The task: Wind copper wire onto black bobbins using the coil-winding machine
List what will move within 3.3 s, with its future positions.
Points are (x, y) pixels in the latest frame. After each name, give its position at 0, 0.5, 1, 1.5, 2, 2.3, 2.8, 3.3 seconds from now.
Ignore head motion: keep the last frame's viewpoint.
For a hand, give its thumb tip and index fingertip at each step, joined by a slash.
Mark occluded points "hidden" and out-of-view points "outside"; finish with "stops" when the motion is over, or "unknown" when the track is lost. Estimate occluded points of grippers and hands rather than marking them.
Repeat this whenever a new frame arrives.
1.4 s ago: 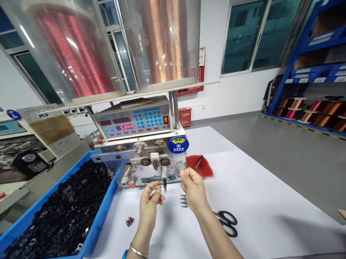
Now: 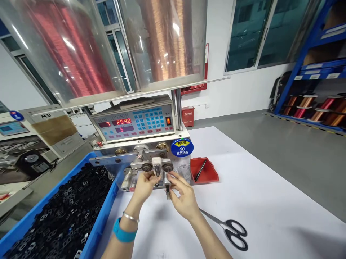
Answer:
thin copper wire: (159, 178) (158, 184) (164, 197) (162, 185) (161, 181) (162, 182) (155, 192) hidden
left hand: (165, 180)/(158, 185) (165, 182)/(157, 189) (164, 187)/(159, 194) (163, 183)/(156, 191) (161, 182)/(157, 188) (163, 179)/(156, 184) (153, 192)/(149, 196) (119, 241)/(115, 254)
right hand: (171, 190)/(166, 175) (170, 189)/(165, 175) (171, 190)/(165, 175) (171, 190)/(165, 175) (171, 190)/(165, 175) (171, 190)/(166, 175) (180, 189)/(177, 182) (170, 191)/(175, 198)

